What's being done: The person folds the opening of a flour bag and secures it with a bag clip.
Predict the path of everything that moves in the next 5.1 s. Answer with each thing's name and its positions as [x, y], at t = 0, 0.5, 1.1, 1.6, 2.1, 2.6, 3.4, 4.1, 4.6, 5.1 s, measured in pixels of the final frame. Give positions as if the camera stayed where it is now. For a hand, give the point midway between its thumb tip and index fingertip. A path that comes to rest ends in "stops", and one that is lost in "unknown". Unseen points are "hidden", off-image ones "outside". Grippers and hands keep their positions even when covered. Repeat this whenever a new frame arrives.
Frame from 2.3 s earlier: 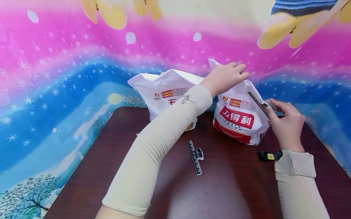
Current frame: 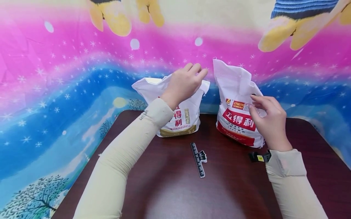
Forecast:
left hand: [207, 73] [203, 72] [198, 73] [200, 75] [197, 79] [195, 80] [197, 82] [197, 84] [197, 82] [195, 82]
right hand: [253, 101] [242, 100] [230, 90] [224, 82] [208, 82] [202, 84] [201, 86] stops

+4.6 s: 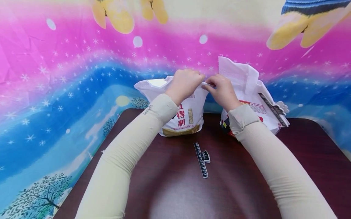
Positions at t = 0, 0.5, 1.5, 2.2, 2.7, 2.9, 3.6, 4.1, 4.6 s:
left hand: [201, 81] [200, 81] [191, 78] [190, 76] [188, 74] [187, 73] [185, 71] stops
right hand: [206, 86] [205, 87] [205, 87] [207, 88] [207, 88] [206, 88] [206, 88] [209, 87] [214, 96]

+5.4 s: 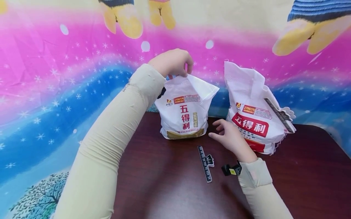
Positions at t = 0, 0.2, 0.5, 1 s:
right hand: [214, 130] [212, 136] [212, 142] [211, 148]

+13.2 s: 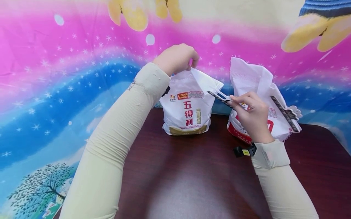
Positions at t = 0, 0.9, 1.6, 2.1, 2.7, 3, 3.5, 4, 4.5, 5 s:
black and white bag clip: [222, 99] [223, 90] [224, 83] [221, 79] [221, 77] [220, 76] [217, 76] [215, 77] [213, 79] [211, 79]
right hand: [233, 98] [235, 88] [235, 78] [231, 75] [228, 71] [226, 70] [223, 70] [220, 71] [218, 72] [217, 72]

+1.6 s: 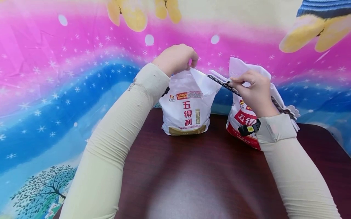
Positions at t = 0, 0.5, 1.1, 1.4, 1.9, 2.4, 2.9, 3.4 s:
black and white bag clip: [223, 83] [220, 79] [220, 77] [218, 76] [216, 76] [214, 77] [212, 79] [210, 79]
right hand: [233, 79] [230, 75] [227, 71] [225, 70] [222, 70] [218, 72] [217, 72] [215, 73]

